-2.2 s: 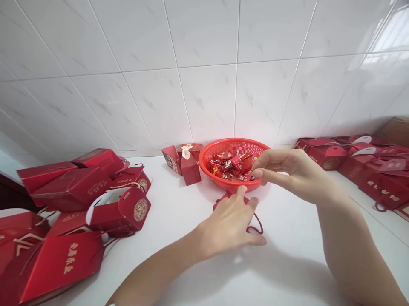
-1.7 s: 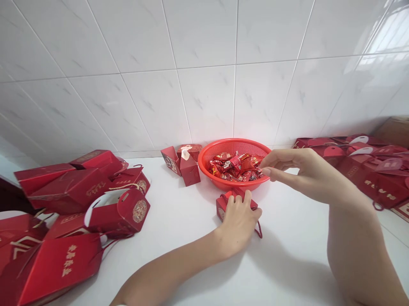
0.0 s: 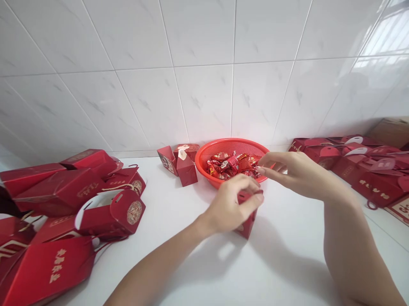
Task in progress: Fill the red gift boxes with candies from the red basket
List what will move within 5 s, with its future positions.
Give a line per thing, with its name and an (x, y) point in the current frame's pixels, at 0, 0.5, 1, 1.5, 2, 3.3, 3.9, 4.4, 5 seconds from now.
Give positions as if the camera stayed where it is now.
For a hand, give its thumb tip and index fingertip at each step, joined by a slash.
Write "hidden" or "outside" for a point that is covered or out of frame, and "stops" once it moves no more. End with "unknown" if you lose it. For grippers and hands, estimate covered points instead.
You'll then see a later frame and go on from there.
small red gift box with cord handles: (247, 214) (232, 214) (236, 208) (238, 212) (227, 238) hidden (340, 173) (335, 169) (335, 169)
left hand: (262, 197)/(261, 202) (242, 173)/(242, 174) (240, 173)/(239, 170) (236, 164)/(232, 163) (227, 171)/(224, 172) (272, 223)/(278, 212) (223, 161)/(222, 158) (220, 175)/(224, 175) (227, 190)/(231, 181)
right hand: (259, 171)/(259, 174) (229, 198)/(236, 154) (236, 200)/(233, 164) (231, 206)/(236, 157) (217, 237)/(236, 164) unknown

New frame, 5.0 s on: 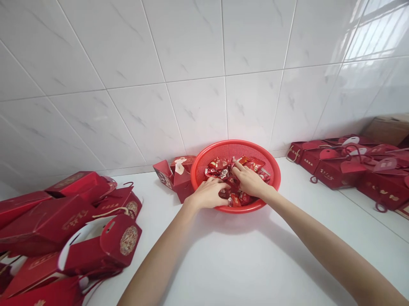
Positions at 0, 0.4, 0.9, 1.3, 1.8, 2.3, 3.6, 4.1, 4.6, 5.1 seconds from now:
left hand: (229, 203)/(232, 192) (231, 210)/(234, 204) (232, 203)/(234, 193) (228, 196)/(228, 185) (228, 183)/(222, 178) (235, 192)/(227, 175) (227, 177)/(232, 180) stops
right hand: (244, 181)/(234, 177) (244, 180)/(237, 177) (241, 175)/(241, 173) (240, 176)/(241, 174) (234, 178)/(232, 174) (232, 179)/(239, 187) (238, 175)/(243, 182) (237, 176)/(241, 183) stops

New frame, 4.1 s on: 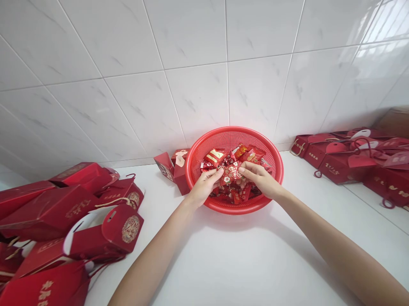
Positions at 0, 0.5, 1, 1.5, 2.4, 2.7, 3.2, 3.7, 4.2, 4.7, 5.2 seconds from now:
handful of red wrapped candies: (231, 173) (231, 173) (230, 173) (230, 174) (233, 178) (232, 174) (231, 173) (231, 174) (230, 173) (233, 174) (237, 166)
left hand: (227, 169)/(232, 172) (226, 170)/(231, 173) (226, 170)/(231, 173) (226, 168)/(229, 173) (229, 184)/(234, 182) (229, 177)/(232, 176) (231, 175)/(229, 165) (225, 169)/(230, 165) (234, 174)/(232, 168) (236, 177)/(234, 170) (221, 178)/(230, 171)
right hand: (237, 168)/(241, 176) (237, 169)/(240, 176) (237, 170)/(240, 176) (236, 171)/(240, 177) (242, 183)/(234, 182) (241, 182)/(236, 180) (234, 174)/(236, 174) (236, 179)/(237, 171) (233, 178)/(239, 181) (233, 180)/(244, 186) (236, 168)/(245, 176)

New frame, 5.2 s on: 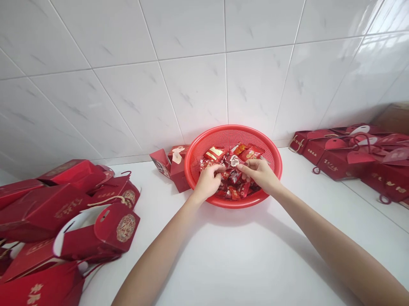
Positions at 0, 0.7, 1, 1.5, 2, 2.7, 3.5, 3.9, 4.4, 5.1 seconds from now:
handful of red wrapped candies: (236, 162) (233, 174) (230, 171) (233, 173) (243, 170) (236, 161) (255, 156) (254, 157) stops
left hand: (219, 175)/(228, 168) (225, 181)/(230, 180) (221, 173)/(227, 173) (224, 175)/(229, 174) (236, 195)/(236, 189) (237, 166)/(232, 161) (242, 188)/(243, 184) (238, 176)/(241, 175) (235, 161)/(233, 150) (231, 157)/(232, 155)
right hand: (235, 165)/(244, 173) (235, 180)/(229, 176) (234, 180)/(229, 170) (235, 176)/(236, 171) (240, 170)/(240, 168) (238, 159)/(239, 157) (251, 150)/(257, 154) (252, 149)/(254, 152) (252, 149)/(253, 152) (249, 149)/(251, 152)

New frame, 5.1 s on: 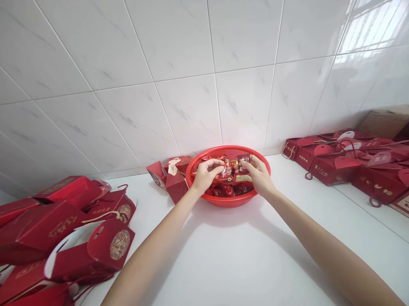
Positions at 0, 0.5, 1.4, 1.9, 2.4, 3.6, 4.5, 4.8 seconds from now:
left hand: (224, 168)/(224, 166) (240, 197)/(234, 198) (239, 192)/(238, 195) (228, 163)/(230, 165) (227, 171)/(230, 163) (235, 196)/(237, 198) (232, 193)/(240, 187) (231, 175)/(233, 168)

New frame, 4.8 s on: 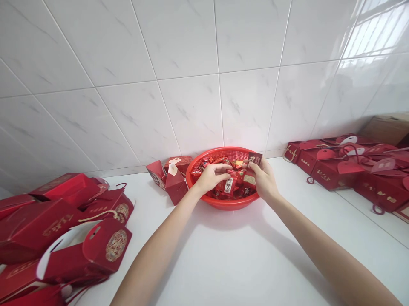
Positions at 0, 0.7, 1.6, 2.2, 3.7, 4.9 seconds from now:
handful of red wrapped candies: (251, 169) (240, 172) (243, 175) (242, 172) (219, 214) (230, 248)
small red gift box with gold emblem: (87, 251) (87, 251) (87, 251) (128, 256) (226, 252) (231, 256)
left hand: (232, 177)/(234, 169) (232, 175)/(231, 164) (171, 190)/(173, 185) (133, 222)/(137, 224) (221, 227)/(220, 232) (202, 245)/(227, 204)
right hand: (247, 161)/(248, 159) (233, 171)/(239, 165) (234, 176)/(240, 166) (234, 171)/(238, 163) (223, 232)/(218, 218) unknown

